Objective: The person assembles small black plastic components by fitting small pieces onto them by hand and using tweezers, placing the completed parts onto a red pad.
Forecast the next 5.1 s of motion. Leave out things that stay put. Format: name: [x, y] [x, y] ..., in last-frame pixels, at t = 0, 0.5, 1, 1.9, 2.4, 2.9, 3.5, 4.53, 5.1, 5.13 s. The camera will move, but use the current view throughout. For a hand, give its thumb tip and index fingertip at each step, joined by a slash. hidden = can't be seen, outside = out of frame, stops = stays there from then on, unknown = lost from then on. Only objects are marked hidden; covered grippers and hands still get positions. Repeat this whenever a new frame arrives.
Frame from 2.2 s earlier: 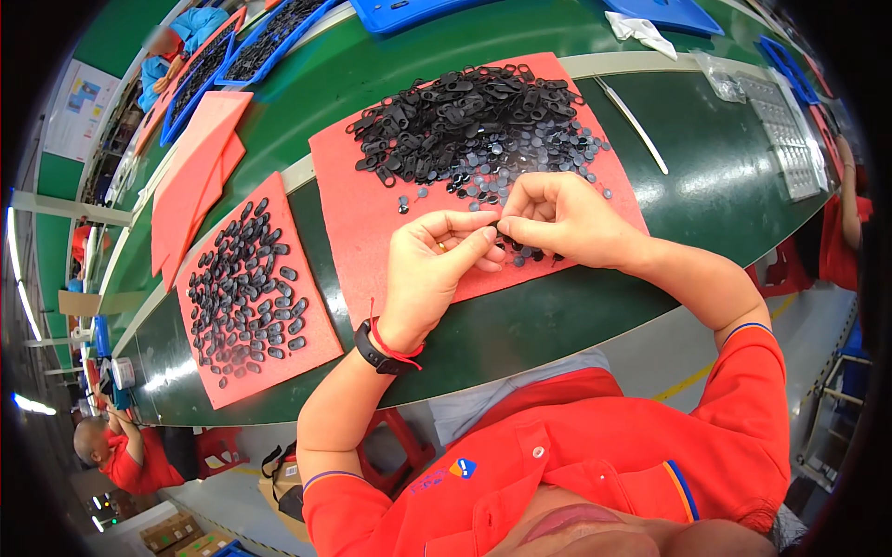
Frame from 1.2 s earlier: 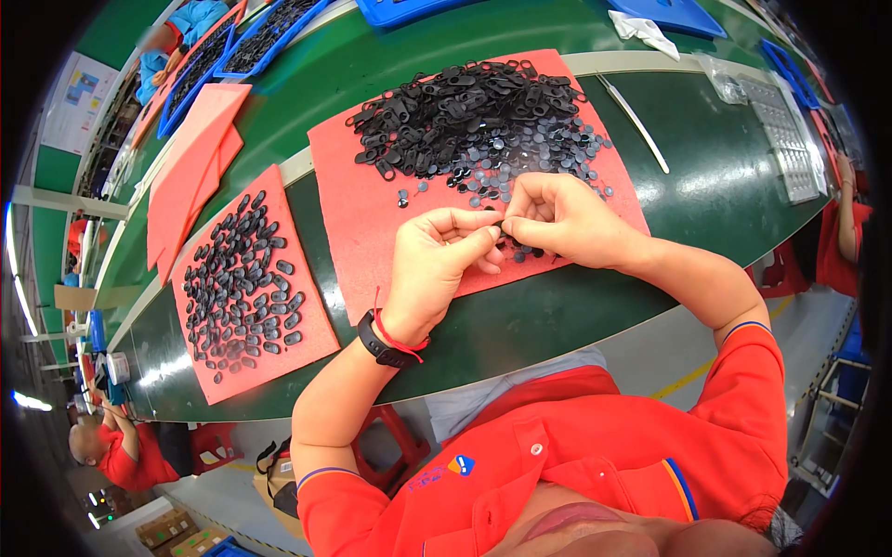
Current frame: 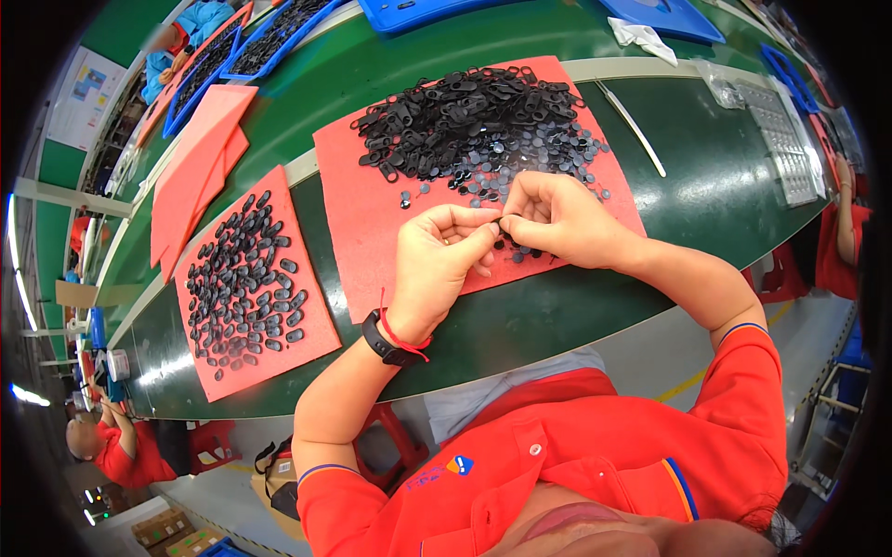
black oval plastic shell: [499, 224] [500, 222] [503, 224] [507, 221] [453, 191] [220, 240] hidden hidden hidden hidden
black oval plastic shell: hidden hidden hidden hidden hidden hidden hidden [413, 169] [389, 167] [389, 166]
left hand: [495, 224]/[495, 213] [488, 218]/[493, 207] [498, 225]/[500, 211] [496, 227]/[497, 216] [435, 194]/[439, 186] [212, 247]/[208, 246] [289, 178]/[285, 167] [403, 159]/[402, 157] [377, 173]/[387, 154] [375, 173]/[386, 154]
right hand: [506, 225]/[515, 224] [509, 213]/[513, 220] [506, 227]/[514, 224] [506, 228]/[516, 224] [511, 208]/[516, 207] [518, 220]/[523, 212] [514, 228]/[511, 212] [511, 225]/[502, 211] [518, 215]/[509, 210] [517, 215]/[507, 210]

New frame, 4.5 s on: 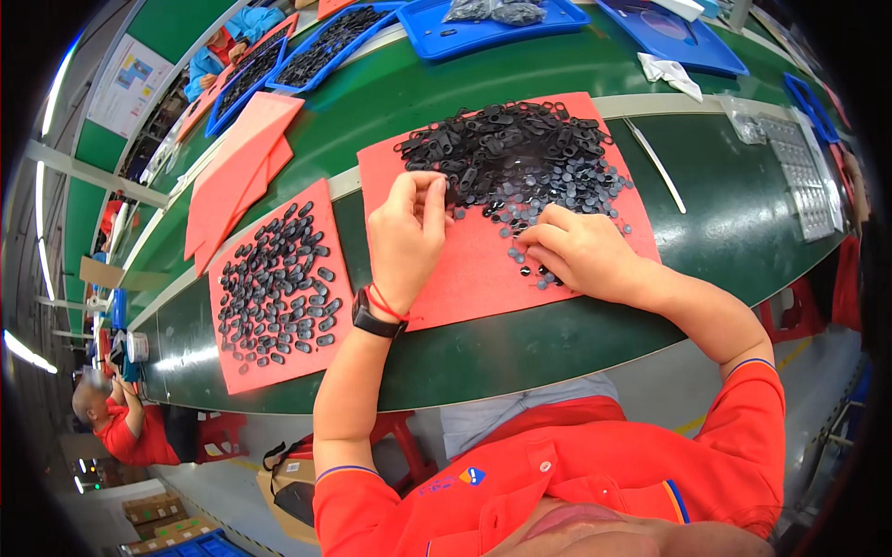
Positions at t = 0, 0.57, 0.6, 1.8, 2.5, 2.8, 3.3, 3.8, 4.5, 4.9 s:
black oval plastic shell: [450, 195] [428, 191] [428, 190] [510, 249] [516, 245] [515, 241] [515, 239] [515, 241] stops
small round disc with wires: hidden hidden hidden [520, 260] [520, 249] [520, 236] [520, 238] stops
left hand: [442, 185]/[441, 183] [416, 197]/[427, 179] [415, 196]/[426, 179] [503, 240]/[510, 223] [508, 246]/[510, 231] [506, 242]/[513, 226] [505, 243]/[507, 226] [503, 242]/[512, 229] stops

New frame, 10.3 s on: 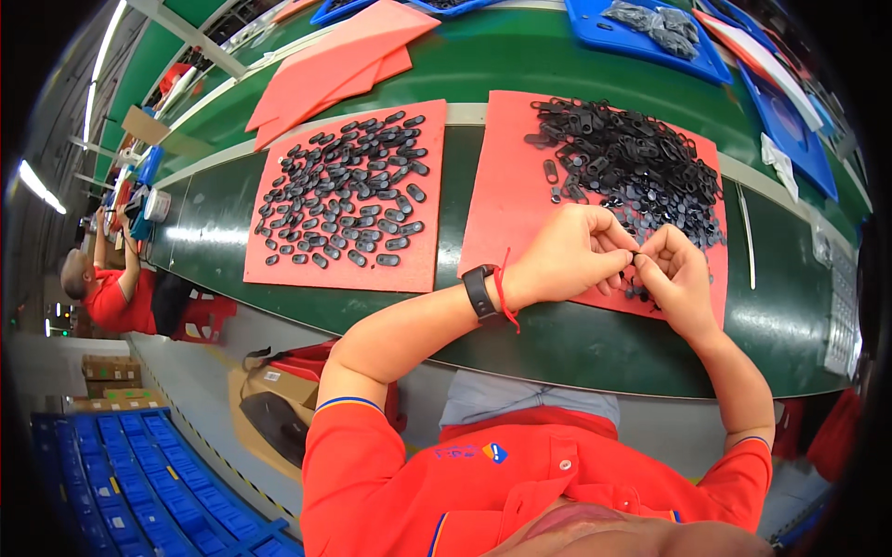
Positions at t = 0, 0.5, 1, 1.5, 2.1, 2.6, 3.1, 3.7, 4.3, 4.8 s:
black oval plastic shell: [634, 256] [603, 228] [337, 172] hidden hidden hidden hidden hidden hidden hidden
black oval plastic shell: [551, 171] [551, 171] [551, 171] [551, 171] [549, 173] [559, 170] [587, 233] [589, 245] [616, 272] [609, 240]
small round disc with wires: hidden hidden hidden hidden hidden hidden hidden hidden [623, 273] [629, 254]
left hand: [631, 252]/[631, 250] [583, 226]/[588, 216] [333, 161]/[333, 160] [477, 166]/[484, 136] [541, 182]/[549, 162] [545, 181]/[550, 173] [574, 244]/[589, 223] [578, 253]/[594, 238] [608, 282]/[618, 269] [600, 242]/[602, 237]
right hand: [639, 256]/[646, 256] [639, 273]/[645, 264] [647, 271]/[653, 254] [651, 280]/[657, 268] [650, 273]/[657, 263] [655, 275]/[664, 267] [651, 274]/[654, 263] [650, 272]/[649, 255] [630, 292]/[628, 277] [641, 257]/[643, 253]

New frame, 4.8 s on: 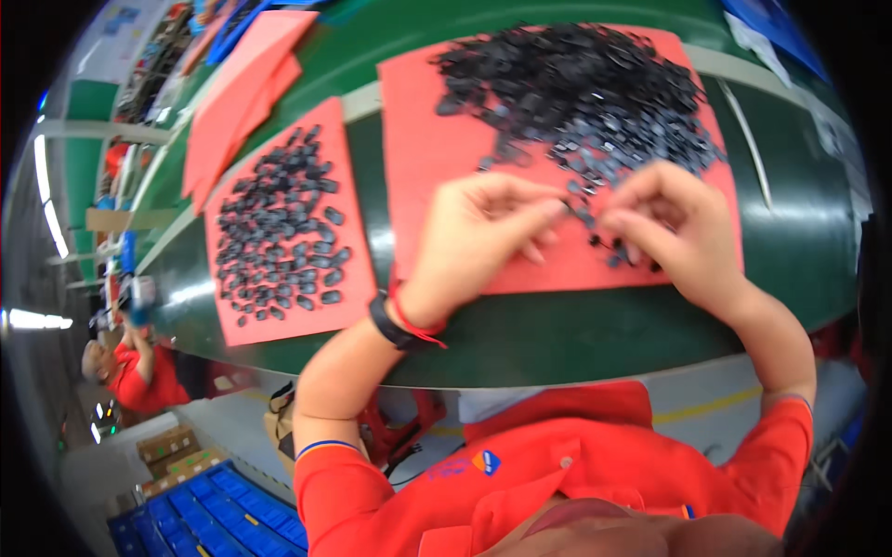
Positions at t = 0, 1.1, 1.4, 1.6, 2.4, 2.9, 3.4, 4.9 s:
black oval plastic shell: [569, 207] [567, 217] [567, 225] [570, 226] [589, 253] [605, 242] [614, 241] [587, 212]
small round disc with wires: [599, 220] [572, 216] [571, 223] [574, 224] [591, 252] hidden hidden [590, 210]
left hand: [558, 213]/[562, 203] [560, 221]/[561, 207] [561, 227]/[562, 217] [564, 230]/[565, 218] [569, 259]/[583, 243] [584, 251]/[595, 239] [590, 246]/[599, 236] [576, 213]/[587, 196]
right hand: [617, 221]/[618, 215] [586, 220]/[596, 215] [585, 233]/[600, 226] [586, 234]/[602, 223] [603, 258]/[611, 252] [615, 246]/[620, 245] [619, 247]/[624, 238] [601, 210]/[607, 213]

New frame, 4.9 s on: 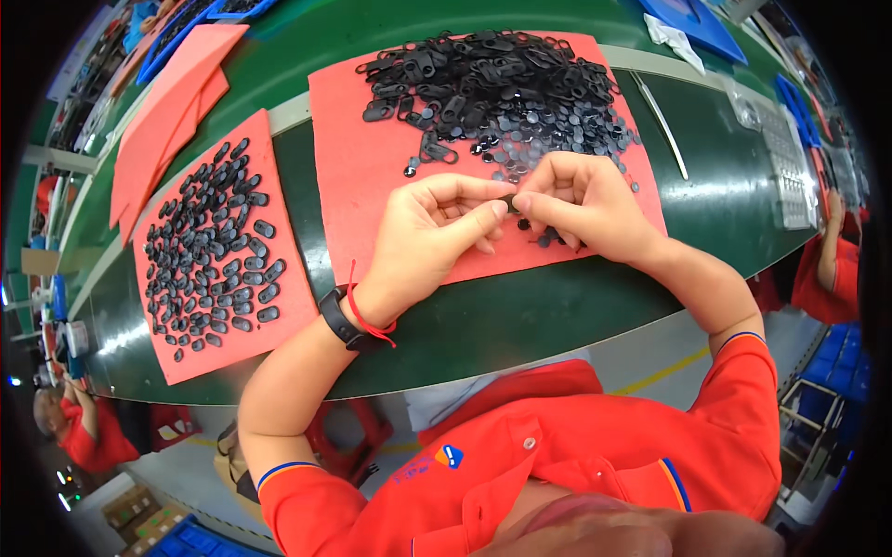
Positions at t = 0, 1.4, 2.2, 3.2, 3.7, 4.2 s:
black oval plastic shell: [509, 203] [502, 207] [501, 212] [504, 222] [503, 215] hidden
small round disc with wires: [511, 202] [506, 205] [504, 210] [507, 221] hidden hidden
left hand: [500, 204]/[508, 190] [494, 207]/[501, 193] [491, 211]/[499, 196] [500, 221]/[500, 214] [498, 211]/[499, 204] [377, 181]/[377, 163]
right hand: [522, 200]/[528, 203] [514, 204]/[530, 209] [513, 213]/[516, 214] [514, 224]/[525, 223] [513, 214]/[522, 214] [523, 209]/[518, 202]

